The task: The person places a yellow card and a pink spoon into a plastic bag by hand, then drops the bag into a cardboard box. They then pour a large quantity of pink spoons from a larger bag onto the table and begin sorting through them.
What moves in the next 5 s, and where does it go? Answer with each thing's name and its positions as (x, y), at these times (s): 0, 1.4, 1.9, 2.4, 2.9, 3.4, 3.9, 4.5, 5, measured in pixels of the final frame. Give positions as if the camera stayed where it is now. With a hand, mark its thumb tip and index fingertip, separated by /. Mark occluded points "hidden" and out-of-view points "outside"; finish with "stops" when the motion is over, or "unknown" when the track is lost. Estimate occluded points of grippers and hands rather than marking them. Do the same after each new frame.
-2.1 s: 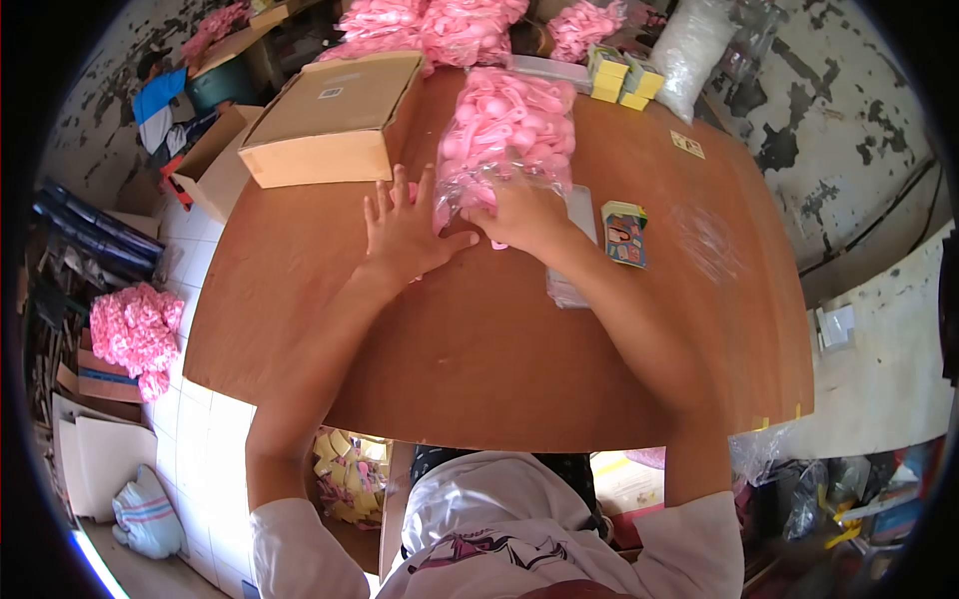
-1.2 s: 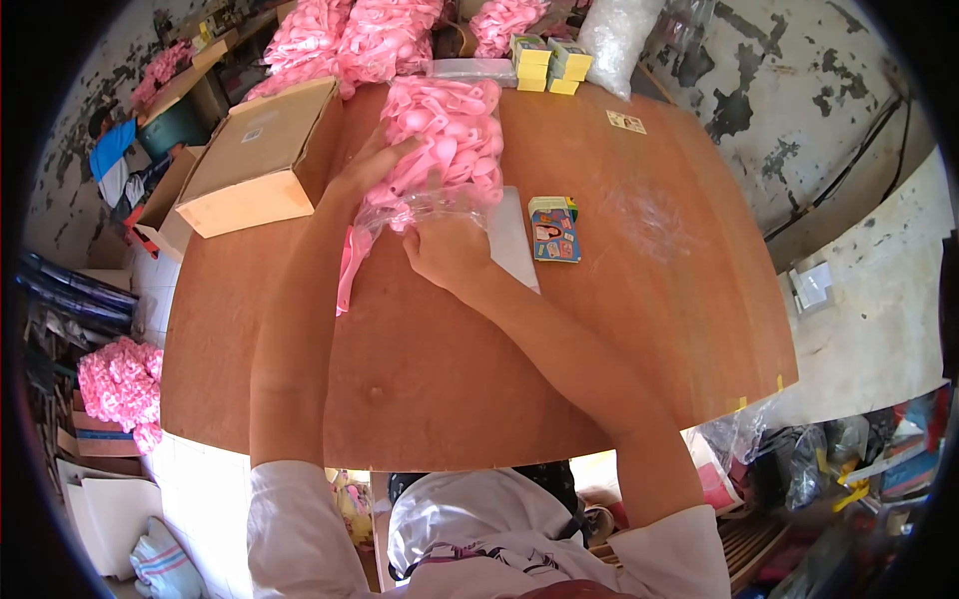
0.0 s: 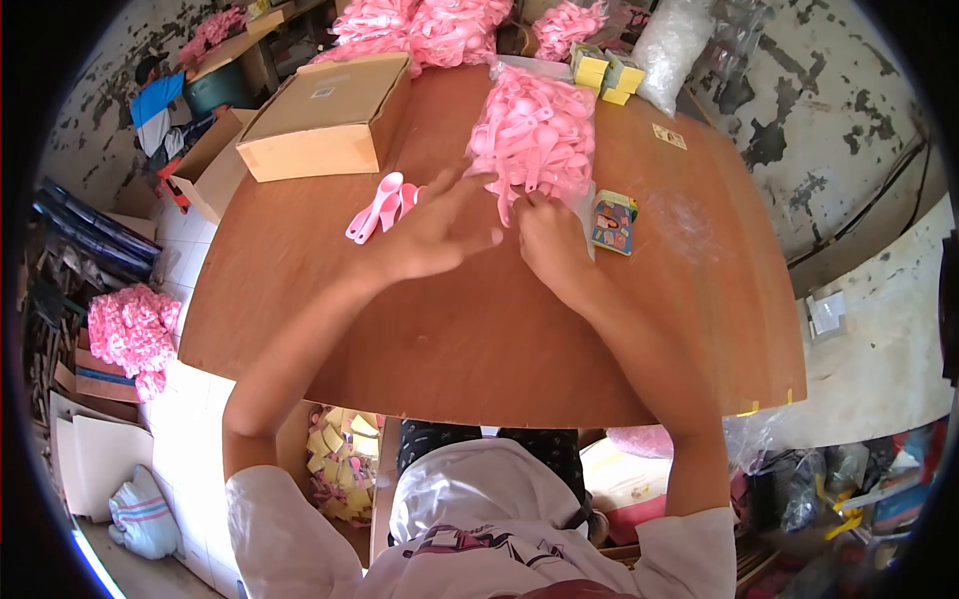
pair of pink spoons: hidden (524, 288) (503, 292) (500, 294) (462, 304) (371, 193) hidden hidden hidden
pair of pink spoons: hidden hidden hidden (522, 194) (522, 237) (404, 214) stops
left hand: (494, 235)/(488, 171) (531, 270)/(506, 212) (503, 285)/(510, 251) (493, 277)/(502, 248) (451, 288)/(453, 259) (376, 175)/(340, 156) (376, 190)/(338, 162) (367, 196)/(350, 168) (415, 211)/(403, 164)
right hand: (532, 224)/(525, 210) (527, 208)/(524, 199) (525, 184)/(518, 181) (528, 201)/(530, 194) (540, 266)/(538, 257) (419, 228)/(417, 222) (536, 172)/(520, 129) (536, 173)/(532, 161) (563, 228)/(553, 205)

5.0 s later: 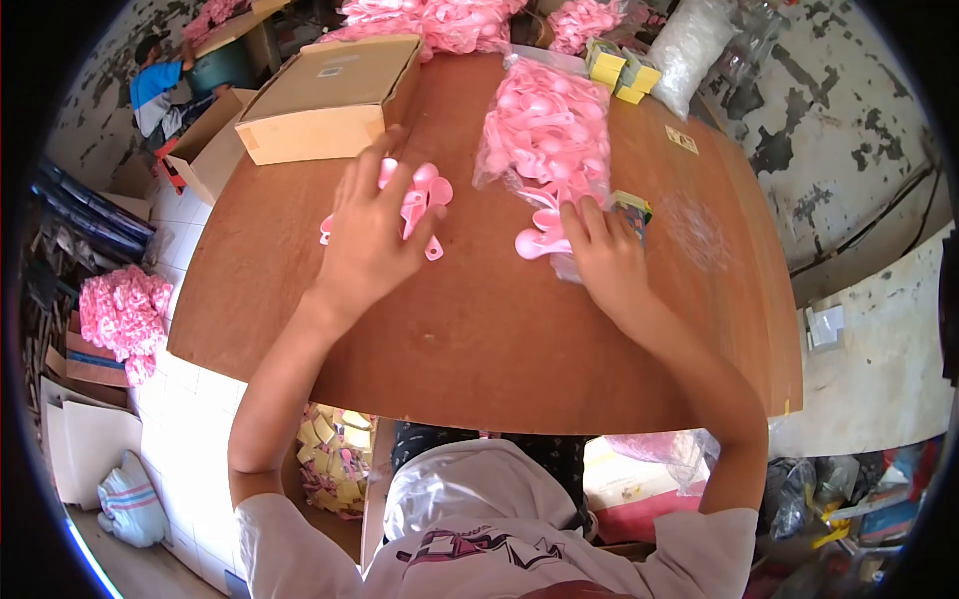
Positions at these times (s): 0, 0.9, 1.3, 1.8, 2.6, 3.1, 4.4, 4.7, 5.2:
handful of pink spoons: (551, 232) (604, 261) (601, 241) (543, 183) (424, 159) (412, 199) hidden hidden hidden
small stack of pink spoons: hidden hidden hidden hidden hidden hidden (523, 231) (433, 245) (391, 224)
left hand: (429, 202)/(421, 150) (568, 261)/(582, 239) (521, 248)/(542, 223) (385, 190)/(390, 162) (351, 187)/(344, 181) (353, 183)/(349, 167) (428, 230)/(424, 213) (427, 223)/(445, 209) (401, 199)/(409, 193)
right hand: (581, 228)/(573, 204) (607, 261)/(589, 259) (597, 237)/(577, 242) (539, 182)/(527, 195) (433, 163)/(444, 199) (447, 211)/(453, 182) (542, 264)/(535, 252) (452, 289)/(443, 274) (533, 182)/(515, 156)

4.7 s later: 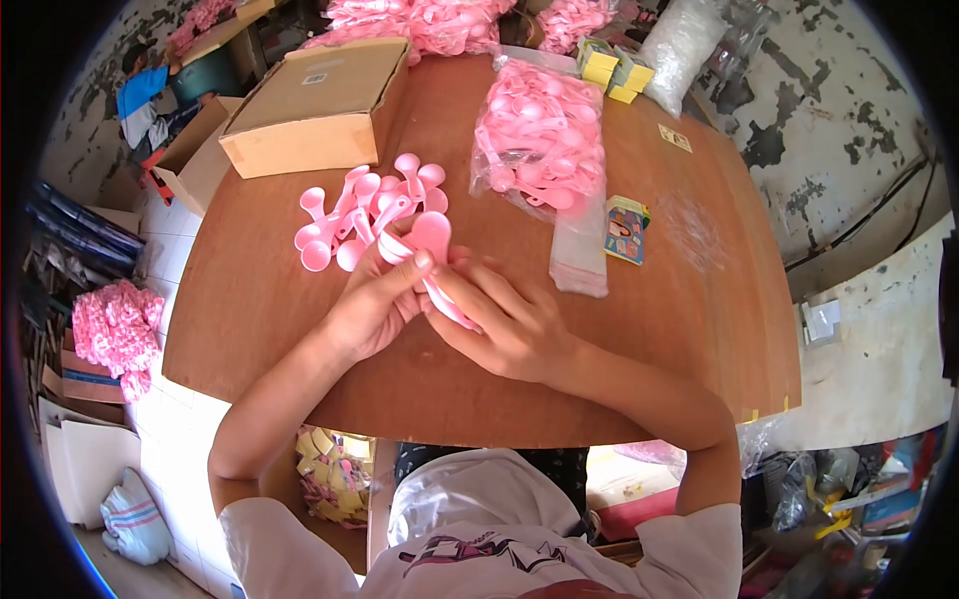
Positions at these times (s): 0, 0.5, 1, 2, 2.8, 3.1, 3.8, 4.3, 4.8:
small stack of pink spoons: (432, 267) (386, 244) (382, 245) (317, 191) (350, 189) (357, 188) (359, 197) (348, 203) hidden
handful of pink spoons: hidden hidden hidden hidden hidden hidden (566, 199) (497, 220) (445, 178)
left hand: (425, 243)/(442, 225) (395, 217)/(403, 209) (394, 223)/(396, 201) (347, 185)/(316, 161) (363, 194)/(325, 148) (369, 198)/(340, 153) (358, 196)/(354, 169) (456, 275)/(446, 199) (392, 218)/(390, 190)
right hand: (453, 311)/(443, 297) (529, 190)/(510, 164) (543, 192)/(519, 165) (368, 170)/(383, 166) (566, 192)/(549, 168) (553, 194)/(544, 173) (579, 214)/(581, 208) (492, 213)/(484, 199) (447, 143)/(446, 143)

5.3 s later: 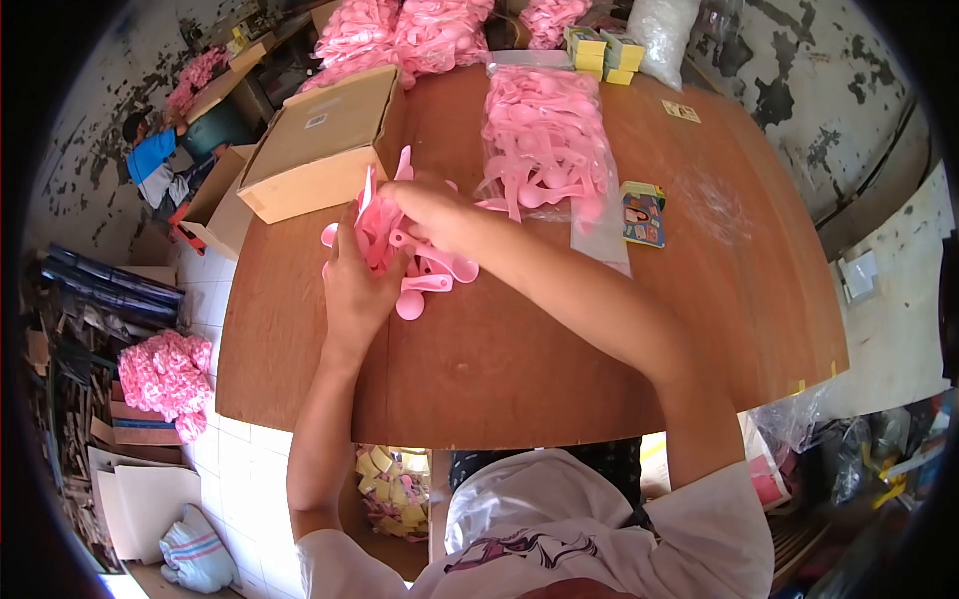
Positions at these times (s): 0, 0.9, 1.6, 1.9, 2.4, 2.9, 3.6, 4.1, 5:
handful of pink spoons: (390, 207) (404, 223) (404, 223) (404, 223) (404, 223) hidden hidden hidden hidden
handful of pink spoons: hidden hidden hidden hidden (556, 184) (575, 217) (499, 266) (484, 263) (339, 174)
left hand: (400, 241)/(361, 198) (359, 226)/(348, 204) (359, 229)/(343, 211) (366, 235)/(341, 214) (372, 239)/(347, 216) (456, 262)/(455, 233) (484, 254)/(511, 254) (458, 241)/(483, 224) (322, 165)/(332, 158)
right hand: (383, 189)/(386, 199) (452, 252)/(442, 248) (547, 191)/(504, 164) (553, 183)/(504, 173) (566, 198)/(546, 190) (589, 215)/(592, 204) (529, 293)/(514, 284) (535, 294)/(524, 281) (442, 170)/(420, 154)

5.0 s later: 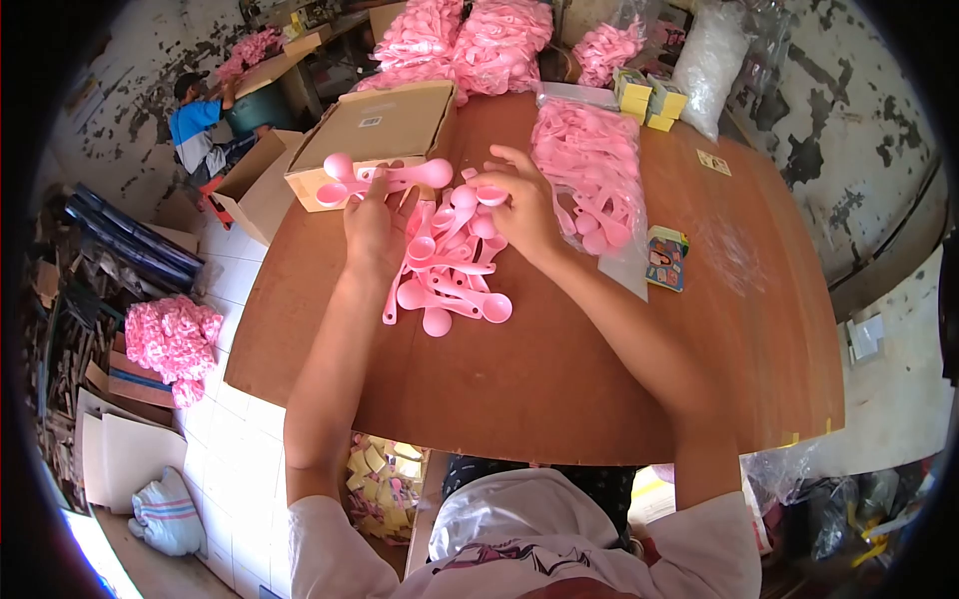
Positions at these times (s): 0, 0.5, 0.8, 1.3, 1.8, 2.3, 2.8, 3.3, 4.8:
handful of pink spoons: (393, 178) (402, 197) (404, 200) (407, 202) hidden hidden hidden hidden hidden
handful of pink spoons: hidden hidden hidden hidden (594, 251) (605, 278) (556, 279) (529, 276) (436, 190)
left hand: (378, 167)/(388, 162) (415, 188)/(389, 186) (428, 194)/(387, 184) (418, 201)/(391, 179) (427, 198)/(396, 160) (526, 270)/(508, 218) (535, 261)/(542, 254) (512, 248)/(517, 234) (415, 193)/(363, 154)
right hand: (489, 192)/(473, 174) (538, 213)/(526, 209) (578, 213)/(599, 203) (568, 187)/(609, 162) (586, 225)/(589, 193) (604, 276)/(572, 236) (557, 262)/(535, 238) (521, 262)/(520, 222) (445, 145)/(442, 147)

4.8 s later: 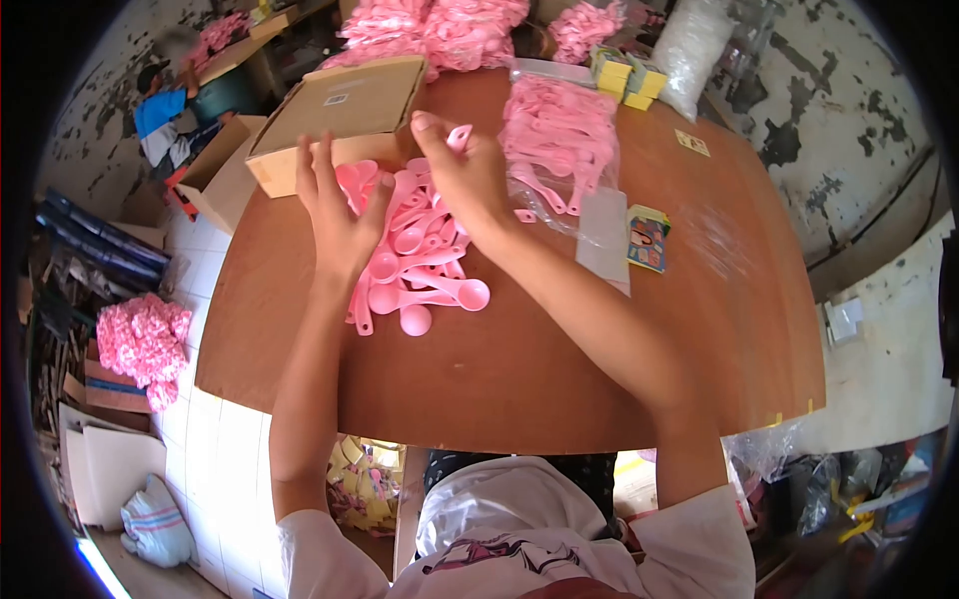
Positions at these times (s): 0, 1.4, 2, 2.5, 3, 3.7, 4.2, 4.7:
handful of pink spoons: hidden (525, 183) (431, 187) (419, 201) (419, 201) (419, 201) hidden hidden
handful of pink spoons: hidden hidden hidden hidden hidden (544, 184) (554, 222) (530, 262)
pink plastic spoon: hidden hidden hidden hidden hidden hidden (611, 319) (605, 363)
left hand: (385, 171)/(328, 131) (430, 190)/(429, 166) (377, 193)/(370, 180) (375, 193)/(358, 182) (377, 195)/(364, 185) (380, 195)/(366, 182) (399, 183)/(390, 159) (529, 233)/(506, 159)
right hand: (419, 119)/(415, 120) (525, 192)/(526, 186) (451, 217)/(453, 188) (549, 206)/(554, 194) (550, 149)/(546, 100) (549, 173)/(548, 151) (557, 231)/(560, 195) (503, 252)/(497, 235)

